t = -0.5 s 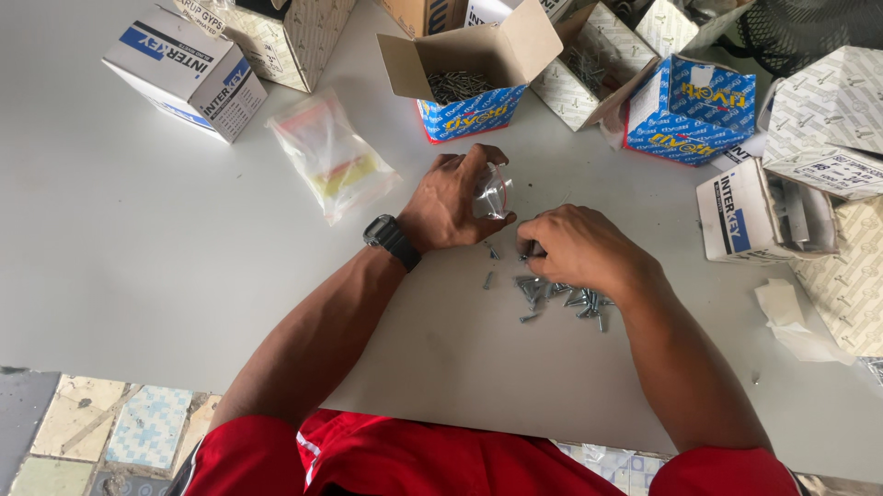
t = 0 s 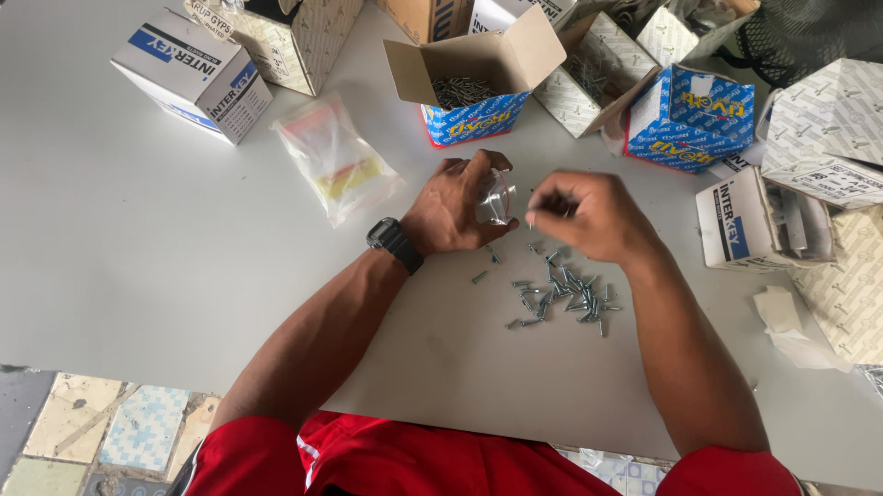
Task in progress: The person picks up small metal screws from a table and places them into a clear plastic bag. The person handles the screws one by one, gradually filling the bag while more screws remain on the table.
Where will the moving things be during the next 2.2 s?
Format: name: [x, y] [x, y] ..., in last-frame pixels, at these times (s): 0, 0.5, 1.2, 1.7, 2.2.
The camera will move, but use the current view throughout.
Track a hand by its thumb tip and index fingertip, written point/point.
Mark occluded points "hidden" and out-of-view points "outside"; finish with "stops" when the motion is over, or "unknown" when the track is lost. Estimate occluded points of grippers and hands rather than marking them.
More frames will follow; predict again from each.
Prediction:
small bunch of metal screws: [552, 207] [551, 224] [502, 252] [552, 186] hidden
left hand: [511, 227]/[504, 171] [513, 227]/[505, 172] [507, 209]/[493, 154] [509, 222]/[504, 169] [510, 218]/[500, 164]
right hand: [535, 214]/[532, 211] [543, 235]/[537, 226] [498, 256]/[497, 254] [534, 193]/[534, 179] [490, 262]/[482, 257]

